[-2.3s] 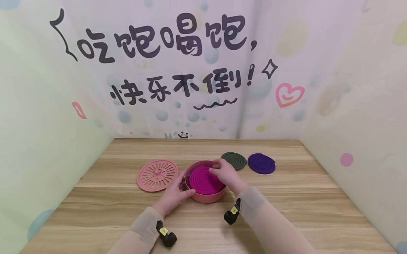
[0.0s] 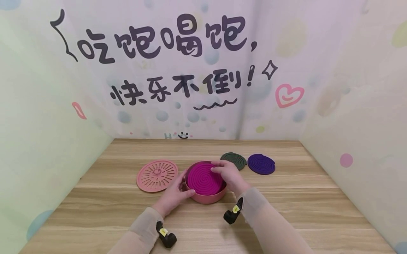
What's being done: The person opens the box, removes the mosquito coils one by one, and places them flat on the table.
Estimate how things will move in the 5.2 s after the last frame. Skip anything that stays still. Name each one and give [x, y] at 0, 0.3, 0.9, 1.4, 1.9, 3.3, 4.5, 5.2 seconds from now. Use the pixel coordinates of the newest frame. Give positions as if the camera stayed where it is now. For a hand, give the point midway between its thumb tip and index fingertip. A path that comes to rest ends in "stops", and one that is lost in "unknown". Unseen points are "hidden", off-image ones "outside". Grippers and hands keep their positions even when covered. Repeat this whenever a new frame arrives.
magenta mosquito coil: [205, 178] [205, 178] [205, 178] [205, 178] [207, 174] [272, 160] hidden [293, 169]
right hand: [210, 167] [211, 166] [210, 167] [211, 166] [214, 164] [281, 158] unknown

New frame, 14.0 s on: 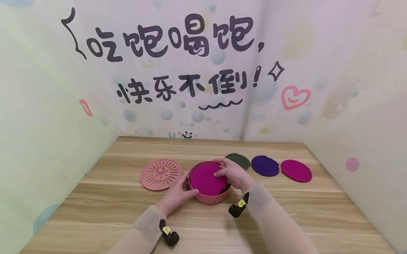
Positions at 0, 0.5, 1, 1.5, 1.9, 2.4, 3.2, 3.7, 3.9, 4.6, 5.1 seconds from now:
magenta mosquito coil: [209, 179] [209, 178] [211, 175] [227, 168] [244, 169] [258, 176] [253, 184] stops
right hand: [212, 168] [213, 168] [216, 165] [231, 161] [249, 162] [262, 169] [258, 178] [259, 180] [259, 179] [261, 176] [263, 176]

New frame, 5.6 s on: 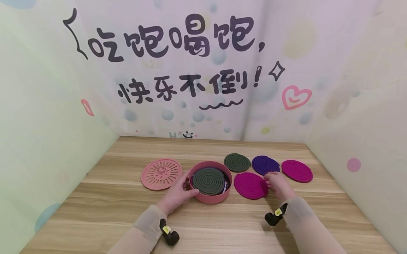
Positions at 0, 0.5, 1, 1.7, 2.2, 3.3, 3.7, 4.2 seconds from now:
right hand: [265, 175] [265, 171] [237, 161] [213, 161] [213, 163] [213, 164] stops

